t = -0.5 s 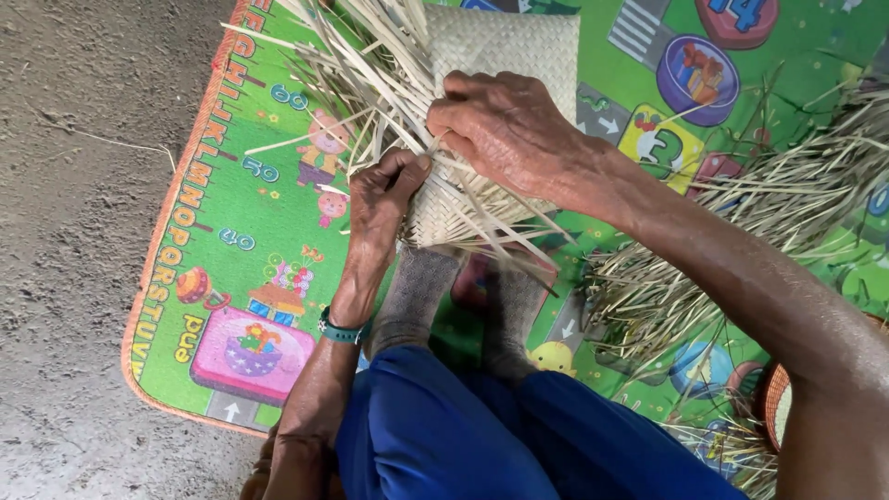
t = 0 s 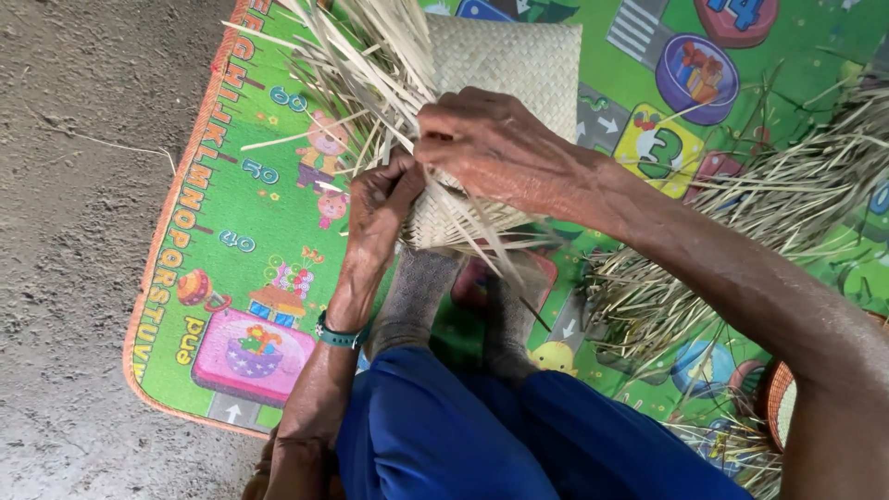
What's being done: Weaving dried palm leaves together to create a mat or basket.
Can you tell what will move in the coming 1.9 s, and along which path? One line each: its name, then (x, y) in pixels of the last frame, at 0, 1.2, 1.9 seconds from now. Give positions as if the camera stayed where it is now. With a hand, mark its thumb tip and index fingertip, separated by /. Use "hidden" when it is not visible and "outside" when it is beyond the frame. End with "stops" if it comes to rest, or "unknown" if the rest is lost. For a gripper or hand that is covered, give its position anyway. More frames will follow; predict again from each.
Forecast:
left hand: (427, 174)/(431, 183) (431, 167)/(427, 161) (430, 173)/(427, 165)
right hand: (462, 151)/(463, 159) (442, 151)/(435, 145) (438, 130)/(442, 145)

